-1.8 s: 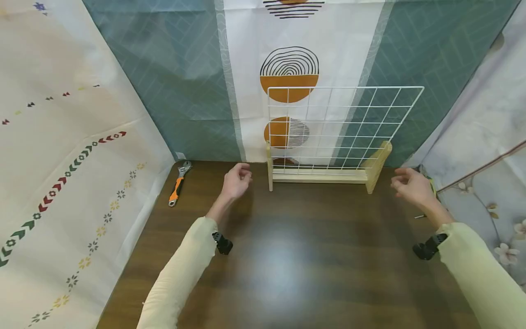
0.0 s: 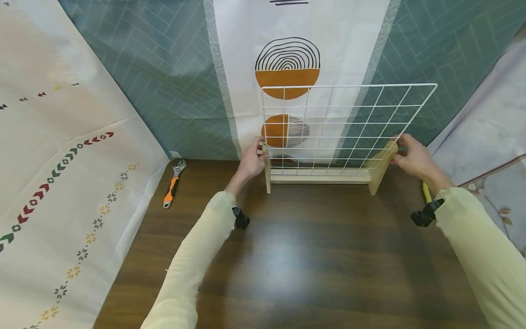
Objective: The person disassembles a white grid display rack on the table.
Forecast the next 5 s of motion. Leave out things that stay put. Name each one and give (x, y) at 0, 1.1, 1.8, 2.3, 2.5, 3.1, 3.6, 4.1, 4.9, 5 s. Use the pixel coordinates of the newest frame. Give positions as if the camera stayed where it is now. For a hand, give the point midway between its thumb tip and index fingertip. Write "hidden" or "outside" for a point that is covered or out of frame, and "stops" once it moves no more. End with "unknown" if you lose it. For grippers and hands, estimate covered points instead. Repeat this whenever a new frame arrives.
white wire grid panel: (335, 133) (328, 144) (324, 151) (321, 154) (318, 155) (312, 157) (305, 160) (297, 162) (286, 164) (284, 164)
wooden rack stand: (321, 177) (314, 187) (312, 193) (310, 196) (308, 196) (304, 199) (298, 201) (293, 202) (284, 204) (283, 205)
left hand: (263, 148) (255, 159) (251, 168) (247, 172) (245, 173) (239, 178) (233, 181) (226, 185) (216, 189) (214, 190)
right hand: (391, 147) (386, 157) (384, 162) (381, 163) (379, 163) (373, 164) (366, 166) (358, 165) (348, 166) (347, 166)

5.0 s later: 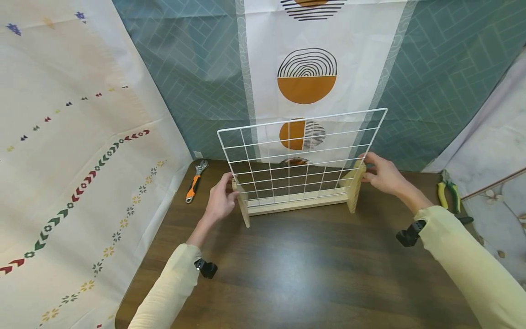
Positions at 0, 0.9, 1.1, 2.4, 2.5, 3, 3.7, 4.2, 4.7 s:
white wire grid panel: (300, 164) (291, 166) (289, 167) (275, 171) (274, 171) (268, 173) (261, 174) stops
wooden rack stand: (298, 202) (292, 204) (290, 205) (280, 207) (279, 207) (274, 209) (268, 210) (266, 209) (264, 209)
left hand: (235, 185) (227, 188) (224, 189) (212, 196) (211, 196) (205, 200) (199, 202) stops
right hand: (360, 166) (352, 167) (349, 167) (336, 168) (335, 168) (329, 166) (321, 166) (319, 163) (268, 177)

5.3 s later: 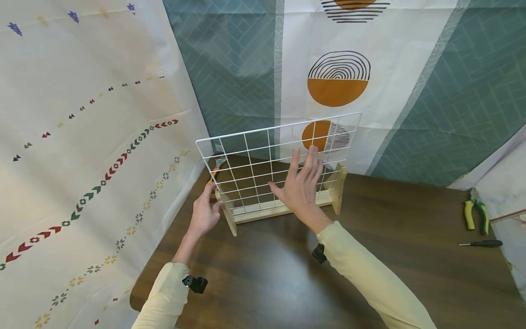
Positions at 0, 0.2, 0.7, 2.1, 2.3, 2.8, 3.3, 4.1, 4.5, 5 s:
white wire grid panel: (281, 172) (281, 171) (281, 171) (281, 172) (281, 171) (282, 167) (278, 154) (275, 138) (277, 125) (295, 117)
right hand: (278, 166) (279, 162) (279, 161) (279, 167) (279, 167) (279, 162) (276, 151) (274, 133) (277, 118) (294, 112)

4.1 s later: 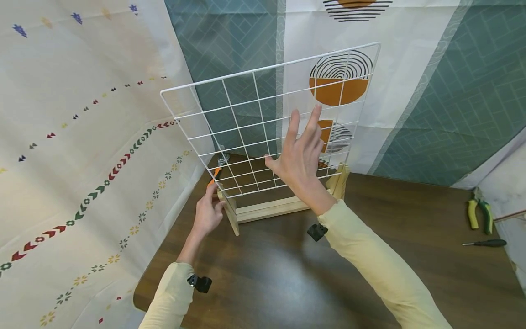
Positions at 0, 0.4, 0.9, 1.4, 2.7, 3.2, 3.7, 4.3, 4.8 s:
white wire grid panel: (277, 138) (279, 125) (297, 116) (331, 127) (377, 164) (384, 174) (387, 180) (386, 183) (384, 185)
wooden rack stand: (284, 207) (286, 206) (285, 207) (286, 207) (280, 208) (278, 208) (275, 207) (273, 206) (270, 206)
left hand: (220, 194) (220, 194) (220, 194) (219, 196) (215, 204) (213, 207) (212, 209) (211, 213) (210, 216)
right hand: (275, 133) (279, 118) (296, 112) (326, 124) (369, 160) (377, 169) (381, 174) (379, 178) (378, 180)

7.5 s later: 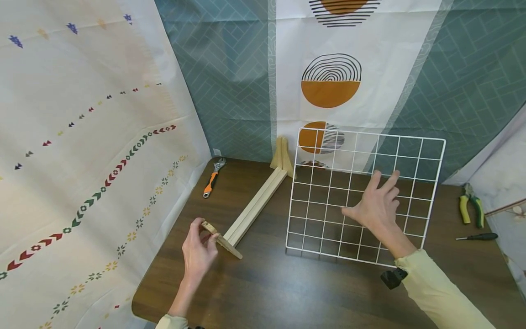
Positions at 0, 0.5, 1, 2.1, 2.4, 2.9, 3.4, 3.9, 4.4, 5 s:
white wire grid panel: (362, 195) (358, 197) (356, 199) (352, 206) (350, 210) (345, 215) (342, 217) (339, 216) stops
left hand: (208, 228) (212, 228) (217, 227) (227, 226) (230, 227) stops
right hand: (359, 190) (357, 192) (355, 193) (350, 200) (348, 201) (342, 203) (338, 204) (336, 203) stops

